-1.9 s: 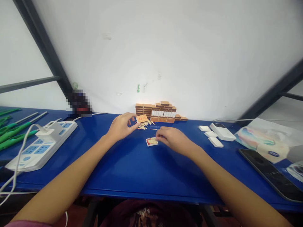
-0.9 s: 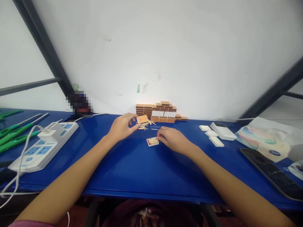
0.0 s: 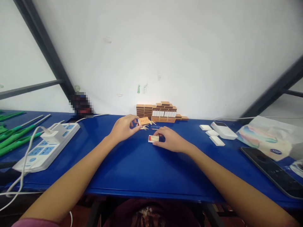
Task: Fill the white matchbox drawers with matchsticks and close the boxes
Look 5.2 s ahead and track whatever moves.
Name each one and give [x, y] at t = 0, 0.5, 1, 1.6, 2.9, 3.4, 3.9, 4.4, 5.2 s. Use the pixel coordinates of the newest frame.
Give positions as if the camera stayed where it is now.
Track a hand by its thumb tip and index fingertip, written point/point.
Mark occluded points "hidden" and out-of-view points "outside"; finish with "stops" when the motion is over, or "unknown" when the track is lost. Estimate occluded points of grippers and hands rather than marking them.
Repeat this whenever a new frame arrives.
orange matchbox sleeve: [143, 121] [145, 122] [147, 127] [148, 126] [152, 123] [150, 122] [148, 103] stops
white matchbox drawer: [153, 139] [155, 133] [158, 129] [158, 126] hidden hidden hidden hidden hidden
left hand: [141, 127]/[140, 119] [142, 128]/[140, 121] [144, 133]/[145, 124] [146, 130]/[145, 123] [150, 129]/[148, 121] [147, 126]/[146, 118] [147, 105]/[146, 102] [146, 104]/[146, 103] [141, 127]/[139, 129]
right hand: [154, 144]/[154, 139] [155, 138]/[155, 133] [161, 133]/[157, 127] [158, 129]/[156, 123] [153, 129]/[156, 112] [149, 135]/[158, 114] [157, 133]/[152, 120] [158, 132]/[153, 129] [201, 124]/[208, 124]

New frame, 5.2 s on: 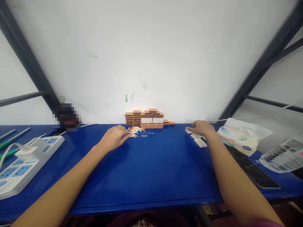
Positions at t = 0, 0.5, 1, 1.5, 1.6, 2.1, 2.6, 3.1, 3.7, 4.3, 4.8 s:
white matchbox drawer: [190, 131] [159, 136] [142, 146] [142, 147] [143, 147] [140, 147] [140, 147] [138, 146] stops
single matchstick: [144, 136] [144, 136] [144, 136] [144, 136] [145, 136] [142, 148] hidden hidden hidden hidden hidden
left hand: [130, 135]/[128, 137] [135, 146]/[132, 142] [142, 156]/[134, 149] [141, 152]/[140, 145] [141, 152]/[139, 146] [141, 153]/[137, 146] [140, 154]/[136, 147] [138, 152]/[134, 146] stops
right hand: [187, 128]/[193, 128] [161, 136]/[163, 130] [142, 147]/[145, 142] [146, 136]/[148, 137] [147, 135]/[148, 136] [145, 146]/[146, 147] [142, 134]/[144, 136] [140, 128]/[142, 129] [144, 132]/[145, 132] [144, 131]/[147, 131] [146, 134]/[148, 135]

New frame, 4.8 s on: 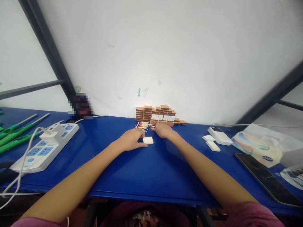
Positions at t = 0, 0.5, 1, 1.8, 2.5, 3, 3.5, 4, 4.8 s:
small bunch of matchsticks: [153, 127] [156, 133] [156, 134] [157, 135] [152, 136] [148, 141] hidden hidden hidden
right hand: [155, 130]/[157, 131] [159, 134]/[161, 137] [158, 135]/[160, 137] [158, 135]/[161, 136] [156, 140]/[156, 141] [152, 144]/[153, 143] [151, 140]/[152, 142] [145, 130]/[149, 131] [149, 135]/[152, 135]

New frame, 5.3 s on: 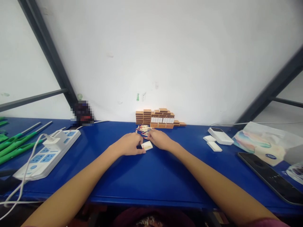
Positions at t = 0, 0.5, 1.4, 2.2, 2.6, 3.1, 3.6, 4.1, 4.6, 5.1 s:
right hand: [147, 138]/[150, 139] [152, 138]/[153, 139] [149, 142]/[149, 144] [152, 135]/[154, 138] [151, 137]/[153, 138] [156, 135]/[157, 136] [150, 141]/[151, 142] [151, 134]/[152, 136] [147, 135]/[150, 136] [151, 138]/[153, 138]

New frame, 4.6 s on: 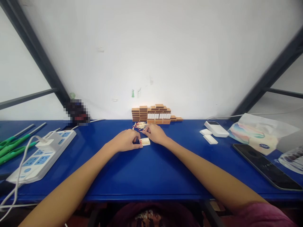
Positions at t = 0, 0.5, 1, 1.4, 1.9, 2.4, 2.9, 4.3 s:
right hand: [143, 132]/[146, 133] [148, 134]/[150, 134] [149, 133]/[150, 134] [146, 139]/[147, 139] [144, 139]/[145, 139] [150, 135]/[149, 136] [146, 136]/[148, 137] [143, 139]/[146, 140]

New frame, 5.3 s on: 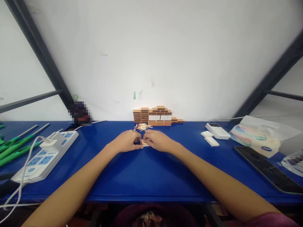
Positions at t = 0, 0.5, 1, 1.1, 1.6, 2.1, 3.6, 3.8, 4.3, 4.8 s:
right hand: [145, 141]/[145, 142] [146, 141]/[145, 142] [147, 142]/[148, 142] [146, 142]/[148, 142] [146, 139]/[150, 141] [148, 133]/[151, 134] [149, 132]/[148, 132] [151, 131]/[151, 133] [147, 136]/[147, 138] [147, 131]/[149, 132]

